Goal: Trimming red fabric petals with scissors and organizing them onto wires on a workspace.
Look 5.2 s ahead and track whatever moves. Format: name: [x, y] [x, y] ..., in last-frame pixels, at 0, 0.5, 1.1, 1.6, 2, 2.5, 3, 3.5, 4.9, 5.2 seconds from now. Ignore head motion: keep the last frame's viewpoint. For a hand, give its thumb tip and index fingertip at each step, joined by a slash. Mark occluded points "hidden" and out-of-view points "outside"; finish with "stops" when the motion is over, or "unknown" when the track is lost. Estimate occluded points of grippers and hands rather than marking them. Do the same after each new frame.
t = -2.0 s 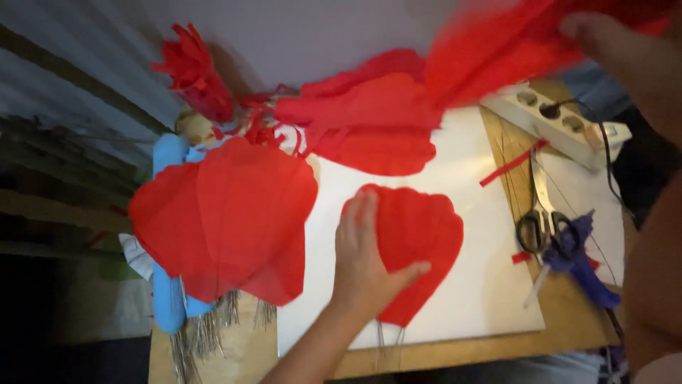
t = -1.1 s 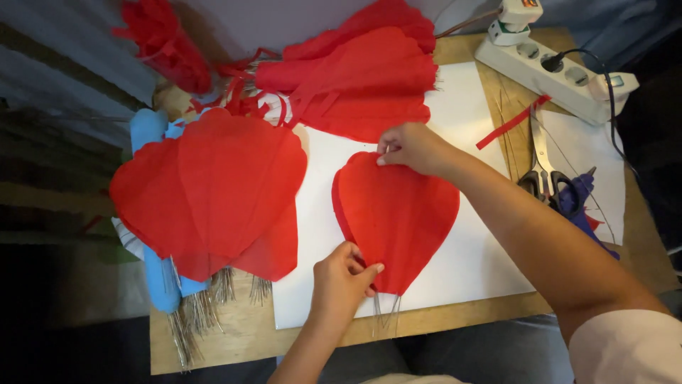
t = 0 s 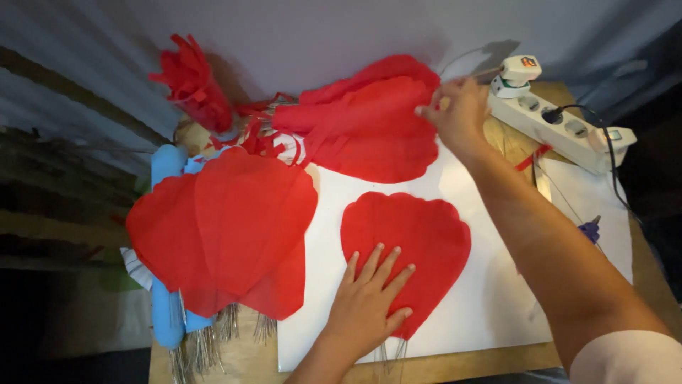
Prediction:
red fabric petal: [378, 115] [441, 109] [597, 95] [411, 258] [404, 264] [408, 265] [411, 261] [357, 249] stops
red fabric petal: hidden [383, 128] [383, 128] [383, 128] [383, 128] [383, 128] [383, 128] [384, 119] [440, 283] [420, 276]
left hand: [411, 311]/[414, 266] [377, 165]/[345, 124] [462, 165]/[393, 113] outside/[415, 346] outside/[385, 348] [387, 345]/[377, 317] [418, 322]/[412, 276] [429, 323]/[418, 270] [396, 333]/[396, 323] [376, 304]/[369, 302]

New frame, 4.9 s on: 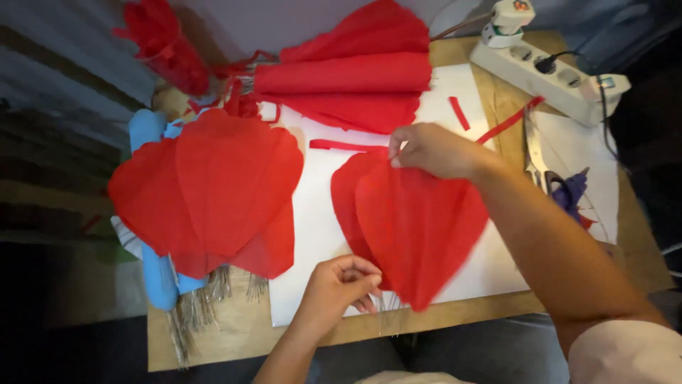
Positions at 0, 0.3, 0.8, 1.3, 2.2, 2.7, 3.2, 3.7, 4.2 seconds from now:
red fabric petal: [418, 222] [401, 220] [398, 215] [389, 211] [373, 233] hidden hidden hidden hidden
red fabric petal: [237, 181] [237, 181] [237, 181] [237, 181] [222, 173] [396, 222] [399, 221] [404, 182] [404, 182]
red fabric petal: [146, 192] [146, 192] [146, 192] [146, 192] [146, 192] [146, 192] [146, 192] [198, 201] [201, 202]
left hand: [380, 278]/[380, 269] [359, 252]/[353, 251] [362, 249]/[360, 254] [361, 248]/[358, 260] [203, 233]/[173, 210] [365, 277]/[354, 293] [371, 266]/[356, 276] [182, 229]/[129, 228] [189, 224]/[134, 212]
right hand: [400, 162]/[395, 159] [384, 156]/[382, 156] [397, 166]/[388, 142] [384, 267]/[374, 217] [249, 146]/[254, 128] [434, 173]/[439, 143] [430, 183]/[437, 151] [277, 172]/[274, 145] [248, 169]/[250, 159]

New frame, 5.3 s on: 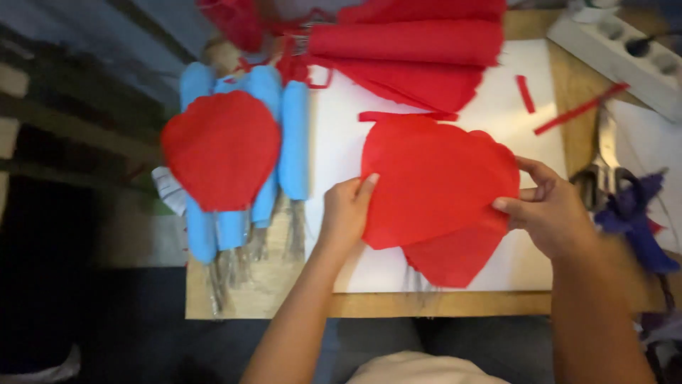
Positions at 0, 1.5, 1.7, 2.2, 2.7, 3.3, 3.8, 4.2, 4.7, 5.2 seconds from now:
red fabric petal: [435, 181] [544, 249] [552, 243] [538, 234] [532, 237] [520, 239] [458, 181] [432, 152] hidden hidden
red fabric petal: hidden [388, 237] [384, 229] [384, 229] [384, 229] [388, 243] [275, 282] [442, 219] [455, 187] [452, 190]
left hand: [374, 177]/[360, 206] [518, 239]/[490, 248] [535, 250]/[528, 192] [500, 242]/[491, 162] [486, 240]/[478, 171] [358, 223]/[348, 209] [258, 307]/[266, 274] [390, 226]/[407, 187] [424, 154]/[413, 144] [415, 176]/[389, 130]
right hand: [497, 202]/[505, 162] [586, 289]/[586, 259] [583, 288]/[589, 264] [583, 243]/[599, 241] [551, 219]/[572, 175] [564, 224]/[551, 202] [473, 151]/[461, 134] [454, 131]/[454, 103] [493, 165]/[507, 136] [474, 183]/[517, 142]

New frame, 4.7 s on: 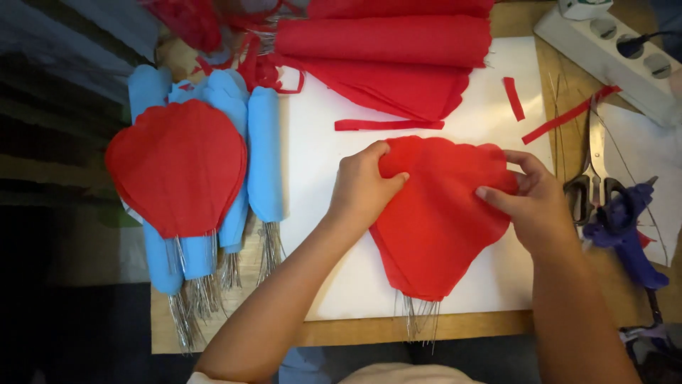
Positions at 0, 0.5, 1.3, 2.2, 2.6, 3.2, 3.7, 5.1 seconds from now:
stack of wired red petals: hidden hidden [452, 220] [394, 198] [387, 201] [420, 222] [157, 170] [214, 184]
rolled bundle of wired red petals: [389, 45] [389, 45] [389, 45] [389, 45] [389, 45] [389, 45] [389, 45] [389, 28]
long red fabric strip: [389, 125] [389, 125] [389, 125] hidden hidden hidden [373, 124] [396, 138]
left hand: [405, 175]/[392, 163] [395, 198]/[365, 147] [399, 202]/[371, 153] [379, 189]/[362, 181] [373, 193]/[356, 186] [376, 238]/[363, 203] [136, 179]/[104, 156] [289, 60]/[285, 35]
right hand: [480, 189]/[495, 155] [459, 205]/[505, 158] [479, 224]/[479, 180] [446, 258]/[441, 258] [518, 240]/[501, 235] [555, 244]/[474, 223] [384, 135]/[385, 118] [390, 44]/outside

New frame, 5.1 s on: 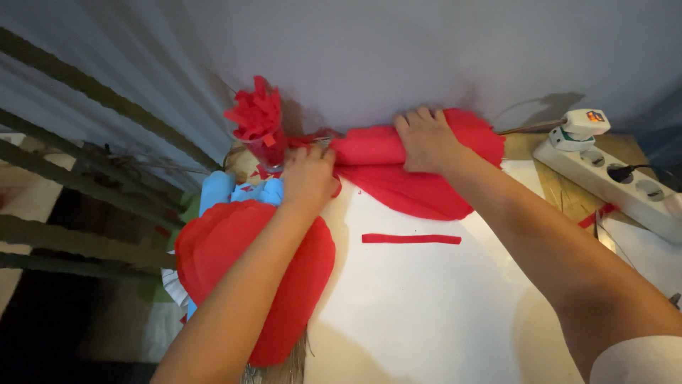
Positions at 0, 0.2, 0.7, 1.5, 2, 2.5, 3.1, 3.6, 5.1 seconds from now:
rolled bundle of wired red petals: [410, 155] [408, 156] [428, 154] [445, 181] [409, 346] [386, 312] [384, 348] [375, 353] [363, 298]
black plug with cord: [619, 173] [619, 173] [619, 173] [619, 173] [619, 173] [619, 173] [619, 173] [619, 173] [675, 223]
short red fabric strip: hidden hidden hidden hidden [428, 306] [415, 315] outside stops
left hand: [329, 174]/[329, 156] [317, 176]/[312, 156] [300, 174]/[298, 174] [410, 215]/[405, 173] [419, 330]/[416, 306] [435, 340]/[406, 264] [441, 376]/[473, 332] [544, 338]/[543, 294] [645, 200]/[647, 171]
right hand: [411, 166]/[400, 125] [409, 167]/[403, 134] [424, 157]/[418, 137] [494, 202]/[449, 160] [440, 379]/[415, 323] outside/[441, 351] [621, 370]/[593, 341] [672, 173]/[678, 171] [676, 221]/outside

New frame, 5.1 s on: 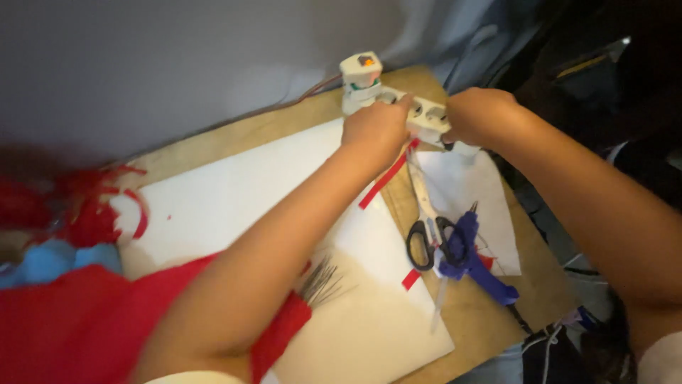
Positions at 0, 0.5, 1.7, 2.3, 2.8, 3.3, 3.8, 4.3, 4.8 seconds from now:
rolled bundle of wired red petals: [202, 309] [202, 309] [181, 359] [161, 372] stops
clear cup of red fabric strips: [21, 208] [21, 208] [21, 208] outside [88, 285] outside outside outside outside
left hand: [409, 134]/[406, 105] [176, 363]/[169, 301] [161, 366]/[127, 321] outside [32, 336]/outside outside outside/[290, 349] outside/[267, 372] outside
right hand: [443, 143]/[461, 127] [421, 186]/[435, 181] [227, 210]/[225, 197] outside [71, 288]/[59, 293] [367, 335]/[349, 319] outside/[335, 366] [381, 365]/[353, 325] [397, 206]/[379, 195]

